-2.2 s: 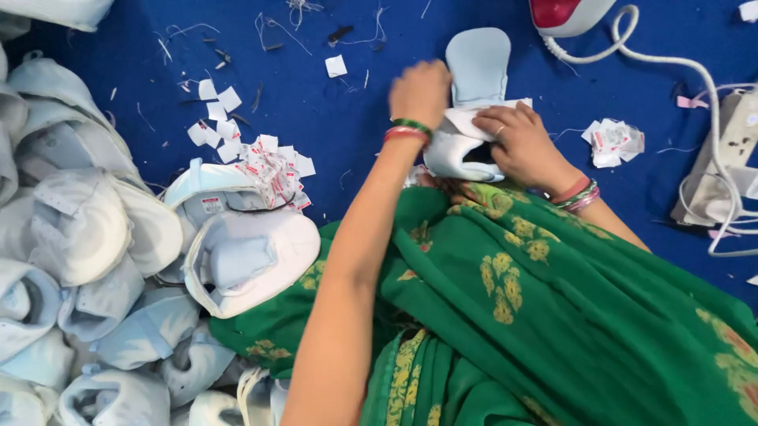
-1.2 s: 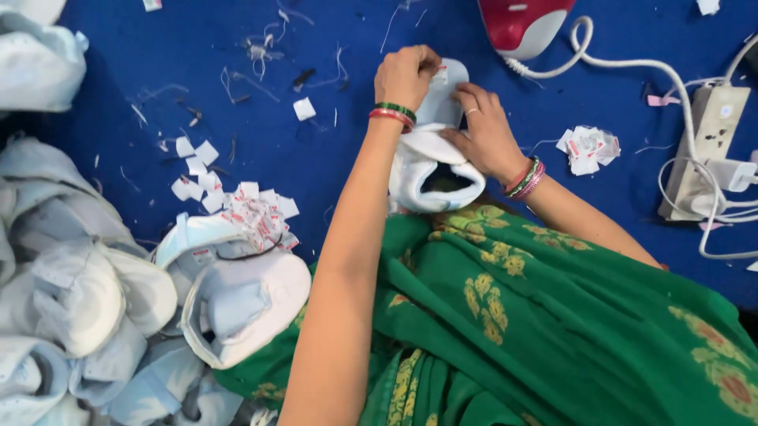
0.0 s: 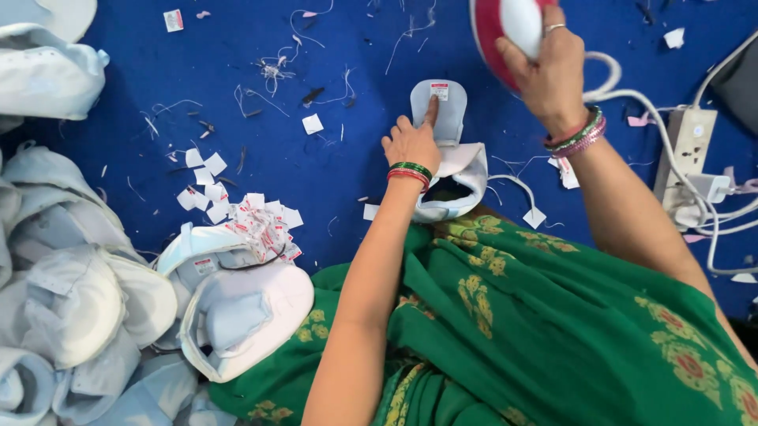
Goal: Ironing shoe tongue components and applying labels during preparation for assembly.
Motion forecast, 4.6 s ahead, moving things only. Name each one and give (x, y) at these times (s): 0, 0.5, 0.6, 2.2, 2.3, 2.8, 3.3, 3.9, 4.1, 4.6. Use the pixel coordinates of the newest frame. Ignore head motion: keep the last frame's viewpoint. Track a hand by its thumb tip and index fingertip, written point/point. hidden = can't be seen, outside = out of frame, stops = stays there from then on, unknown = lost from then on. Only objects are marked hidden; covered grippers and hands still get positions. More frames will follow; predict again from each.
red and white iron: (512, 35) (490, 83) (497, 78) outside outside (519, 23) (554, 49) stops
white and light blue shoe upper: (73, 303) (73, 303) (73, 303) (73, 303) (73, 303) (94, 335) (277, 172) (446, 155) (434, 149) (444, 150)
left hand: (425, 143)/(433, 98) (468, 163)/(456, 137) (478, 174)/(458, 148) unknown
right hand: (504, 43)/(533, 11) (449, 101)/(470, 59) (456, 80)/(487, 48) outside outside (536, 48)/(537, 23) (401, 180)/(381, 149) (481, 133)/(484, 114) (447, 192)/(435, 169) (597, 164)/(606, 155)

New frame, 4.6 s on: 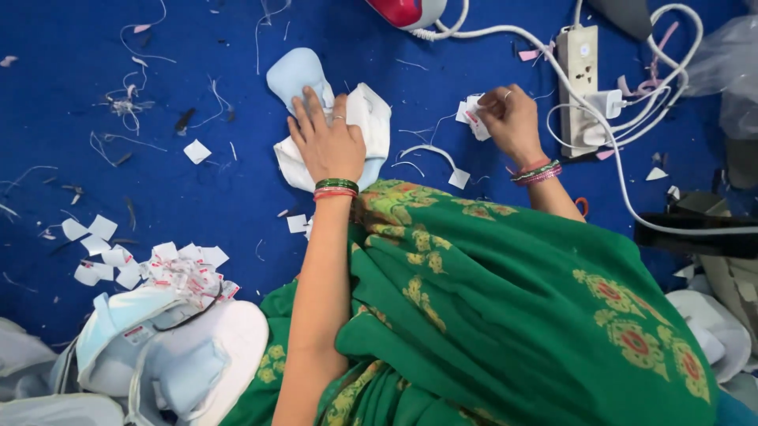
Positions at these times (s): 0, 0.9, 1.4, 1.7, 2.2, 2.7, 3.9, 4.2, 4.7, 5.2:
red and white iron: (406, 12) (406, 12) (406, 12) (406, 12) (406, 12) (406, 12) (297, 63) (269, 76) (245, 60) (262, 155)
white and light blue shoe upper: (332, 130) (315, 136) (323, 137) (314, 142) (314, 142) (314, 144) (318, 139) (318, 134) (307, 138) (318, 151)
small white label with red print: (476, 114) (288, 75) (296, 71) (297, 69) (291, 68) (286, 69) (284, 65) (283, 64) (282, 58) hidden
left hand: (347, 124)/(339, 92) (331, 133)/(324, 114) (286, 63)/(280, 65) (282, 55)/(280, 57) (284, 59)/(282, 60) (299, 117)/(287, 76) (296, 109)/(285, 64) (297, 105)/(283, 63) (366, 144)/(331, 108) (369, 147)/(336, 110)
right hand: (479, 107)/(485, 97) (309, 71)/(311, 70) (303, 74)/(308, 72) (318, 105)/(313, 82) (319, 111)/(293, 68) (318, 108)/(294, 71) (302, 71)/(285, 19) (298, 55)/outside (300, 25)/outside (300, 96)/(279, 52)

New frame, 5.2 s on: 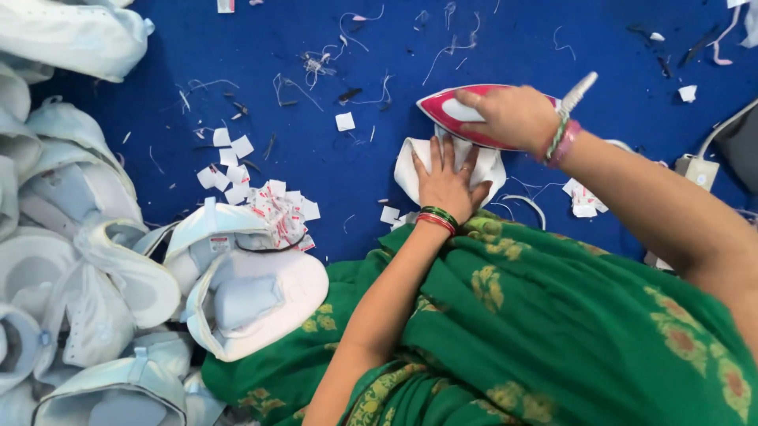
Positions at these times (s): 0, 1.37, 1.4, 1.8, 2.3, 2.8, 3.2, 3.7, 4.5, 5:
red and white iron: (488, 116) (567, 25) (560, 27) (525, 67) (569, 63) stops
white and light blue shoe upper: (213, 234) (213, 234) (213, 234) (230, 233) (165, 211) (232, 176) (368, 162) (400, 159) (441, 128) (471, 159)
small white label with red print: (219, 244) hidden hidden hidden hidden (166, 180) (330, 155) (371, 145) (443, 79) (481, 102)
right hand: (461, 117)/(461, 82) (543, 51)/(585, 22) (540, 57)/(584, 26) (540, 78)/(554, 53) (538, 111)/(547, 91) (383, 181)/(358, 144) (412, 184)/(388, 165) (437, 191)/(415, 161) (494, 117)/(502, 93) (485, 182)/(477, 164)

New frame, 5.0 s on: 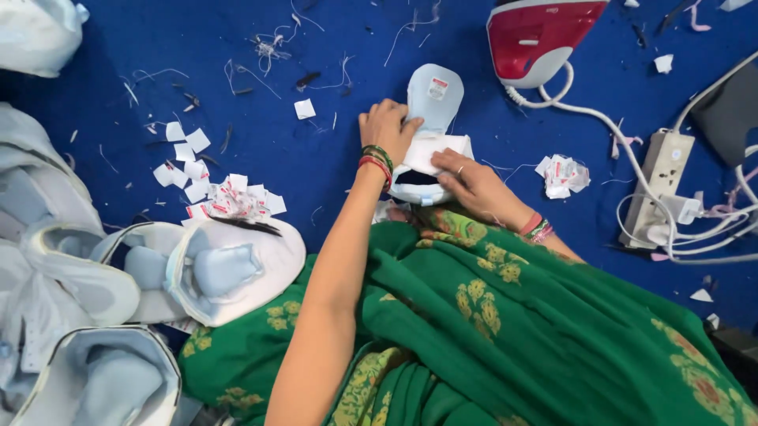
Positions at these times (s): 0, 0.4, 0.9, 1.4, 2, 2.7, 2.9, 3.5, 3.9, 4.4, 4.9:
red and white iron: (539, 39) (539, 39) (539, 39) (539, 39) (539, 39) (539, 39) (539, 39) (537, 41) (473, 88) (469, 82) (531, 32)
white and light blue shoe upper: (431, 148) (422, 153) (417, 155) (418, 156) (430, 149) (435, 149) (443, 149) (434, 149) (433, 157) (434, 158) (441, 160)
left hand: (419, 117)/(409, 112) (325, 137)/(329, 128) (389, 267)/(387, 268) (393, 271)/(388, 273) outside unknown
right hand: (443, 178)/(434, 158) (433, 181)/(425, 159) (434, 175)/(426, 155) (437, 176)/(429, 155) (427, 165)/(432, 149) (425, 206)/(419, 147) (428, 214)/(420, 154) (526, 55)/(540, 56) (432, 91)/(470, 70) (432, 80)/(468, 57) (527, 28)/(552, 19)

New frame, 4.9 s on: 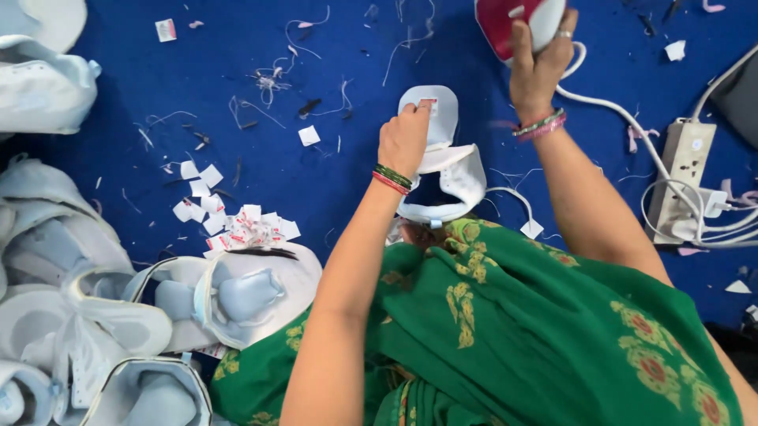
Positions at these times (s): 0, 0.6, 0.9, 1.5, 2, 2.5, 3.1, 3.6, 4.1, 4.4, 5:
red and white iron: (519, 24) (532, 56) stops
white and light blue shoe upper: (438, 166) (430, 174) (429, 174) (428, 168) (422, 171) (420, 169) (425, 167) (424, 167) (428, 168) (429, 169) (431, 160)
small white label with red print: (431, 106) (428, 101) hidden hidden hidden hidden hidden hidden (343, 82) stops
small white label with red print: hidden hidden hidden hidden hidden hidden hidden hidden (384, 229) (375, 225) (389, 168)
left hand: (420, 115)/(421, 107) (436, 120)/(434, 120) (431, 110)/(431, 105) outside (294, 93)/(285, 91) (377, 227)/(376, 222) (379, 217)/(371, 214) (375, 225)/(373, 224) (378, 231)/(376, 226) (382, 226)/(376, 228) (381, 170)/(388, 158)
right hand: (513, 21)/(539, 7) (444, 160)/(453, 135) (439, 174)/(444, 144) (441, 170)/(445, 141) (438, 171)/(441, 145) (435, 168)/(439, 144) (440, 164)/(443, 139) (440, 163)/(442, 137) (443, 168)/(446, 140) (443, 167)/(446, 140) (445, 163)/(448, 135)

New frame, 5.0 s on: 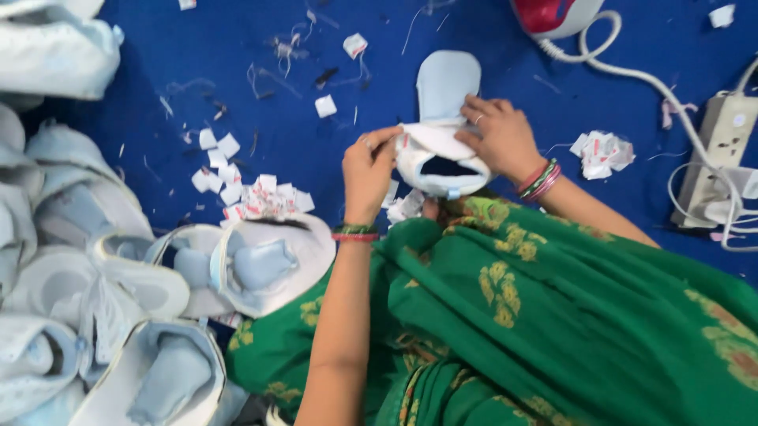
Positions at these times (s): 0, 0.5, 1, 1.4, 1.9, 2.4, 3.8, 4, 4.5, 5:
red and white iron: (557, 17) (557, 17) (557, 17) (557, 17) (557, 17) (557, 17) (557, 17) (557, 17) outside (520, 65)
white and light blue shoe upper: (444, 136) (450, 144) (456, 149) (453, 146) (461, 150) (455, 156) (458, 151) (462, 150) (459, 146) (463, 144)
small white label with red print: (400, 140) (456, 73) (432, 62) (452, 83) (458, 76) (457, 82) (459, 77) (460, 76) (461, 76) hidden
left hand: (392, 141)/(400, 129) (450, 58)/(459, 57) (431, 67)/(432, 56) (446, 74)/(447, 69) (451, 72)/(446, 65) (441, 121)/(449, 86) (438, 118)/(450, 79) (439, 123)/(452, 80) (440, 122)/(452, 81) (506, 161)/(484, 129)
right hand: (459, 138)/(463, 110) (460, 145)/(472, 97) (458, 153)/(468, 99) (459, 149)/(470, 96) (459, 150)/(461, 86) (462, 149)/(463, 81) (462, 150)/(466, 76) (482, 135)/(492, 82) (556, 21)/(585, 2) (480, 65)/(513, 31)

